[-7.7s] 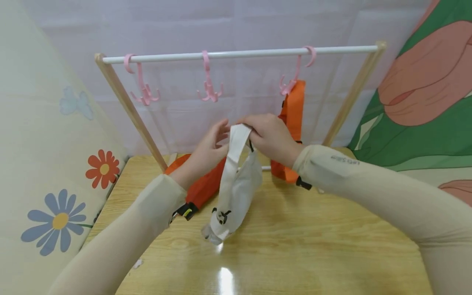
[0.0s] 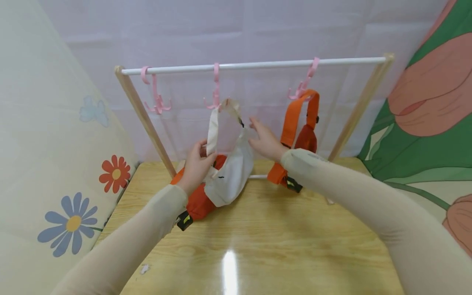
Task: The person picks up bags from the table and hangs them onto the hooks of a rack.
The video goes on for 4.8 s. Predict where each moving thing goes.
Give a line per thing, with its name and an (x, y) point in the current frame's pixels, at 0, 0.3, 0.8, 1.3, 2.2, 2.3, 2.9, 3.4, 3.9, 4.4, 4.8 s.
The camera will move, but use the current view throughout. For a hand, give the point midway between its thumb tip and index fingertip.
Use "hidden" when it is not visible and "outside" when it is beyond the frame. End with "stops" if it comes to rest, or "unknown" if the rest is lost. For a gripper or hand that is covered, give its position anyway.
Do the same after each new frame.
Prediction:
dark orange waist bag: (201, 199) (201, 199) (201, 199) (201, 199) (201, 199) (201, 199) (201, 199) (196, 200) (196, 195) (210, 187) (221, 183)
left hand: (215, 146) (217, 151) (208, 159) (199, 169) (186, 186) (184, 189) (173, 210) (168, 213) (166, 206) (188, 192) (199, 186)
right hand: (251, 127) (248, 136) (254, 142) (256, 153) (255, 164) (255, 165) (255, 174) (257, 178) (258, 185) (257, 189) (264, 182)

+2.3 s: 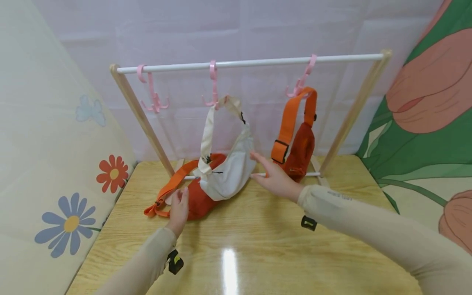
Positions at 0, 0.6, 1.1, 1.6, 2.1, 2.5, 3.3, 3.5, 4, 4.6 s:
dark orange waist bag: (198, 199) (198, 199) (194, 199) (193, 194) (207, 186) (217, 182) (224, 179) (224, 179) (224, 178) (234, 184)
left hand: (182, 188) (171, 209) (167, 213) (164, 205) (186, 191) (197, 185) (210, 177) (212, 181) (223, 187) (206, 186)
right hand: (253, 164) (253, 173) (255, 177) (256, 184) (255, 187) (262, 181) (242, 183) (233, 185) (235, 176) (248, 159)

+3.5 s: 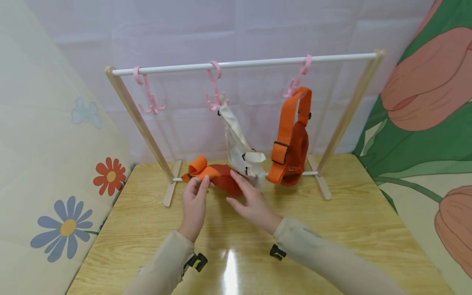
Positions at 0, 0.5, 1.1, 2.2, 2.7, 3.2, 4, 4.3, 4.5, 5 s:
dark orange waist bag: (221, 179) (222, 179) (231, 184) (222, 208) (200, 217) (194, 220) (205, 217) (201, 221) (189, 224) (179, 235)
left hand: (210, 182) (221, 188) (204, 186) (178, 177) (162, 167) (170, 164) (200, 164) (192, 166) (180, 168) (155, 169)
right hand: (231, 186) (233, 176) (246, 159) (241, 176) (230, 196) (225, 200) (203, 160) (189, 162) (177, 163) (167, 160)

